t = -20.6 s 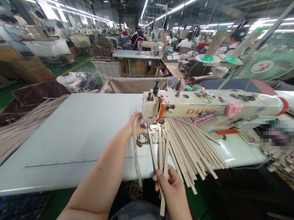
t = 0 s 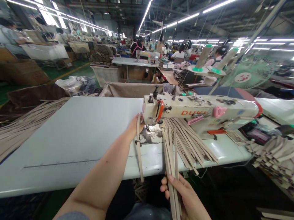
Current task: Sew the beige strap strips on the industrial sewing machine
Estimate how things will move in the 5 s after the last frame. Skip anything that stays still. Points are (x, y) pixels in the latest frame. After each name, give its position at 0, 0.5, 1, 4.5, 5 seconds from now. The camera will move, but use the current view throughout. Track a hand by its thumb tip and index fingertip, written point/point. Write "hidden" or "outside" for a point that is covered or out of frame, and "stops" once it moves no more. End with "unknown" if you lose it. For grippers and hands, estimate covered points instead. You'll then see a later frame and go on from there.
bunch of beige strap strips: (172, 174) (167, 172) (167, 170) (167, 171) (166, 165)
left hand: (144, 122)/(147, 117) (144, 122)/(147, 117) (145, 122)/(148, 120) (145, 130)/(145, 118) unknown
right hand: (167, 172)/(165, 175) (160, 182)/(161, 191) (157, 176)/(158, 180) (161, 181)/(160, 192) (158, 175)/(158, 180)

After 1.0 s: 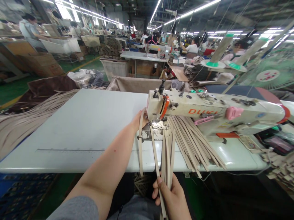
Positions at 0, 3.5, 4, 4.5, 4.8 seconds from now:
bunch of beige strap strips: (168, 168) (168, 169) (167, 164) stops
left hand: (149, 118)/(153, 116) (149, 126)/(150, 114) unknown
right hand: (157, 173)/(158, 176) (160, 178)/(159, 189) (158, 172)/(158, 177) (156, 168)/(158, 175) (156, 167)/(157, 175)

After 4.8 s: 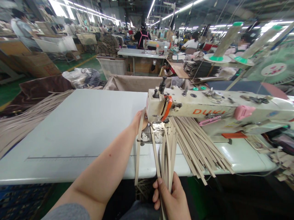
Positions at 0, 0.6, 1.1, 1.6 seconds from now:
bunch of beige strap strips: (168, 167) (169, 169) (168, 175) (168, 173)
looped beige strap strip: (138, 144) (141, 143) (142, 143) (146, 138)
single beige strap strip: (156, 159) (156, 157) (153, 143) hidden
right hand: (158, 174)/(159, 181) (159, 178)/(160, 181) (164, 190)/(158, 188) (162, 188)/(161, 193)

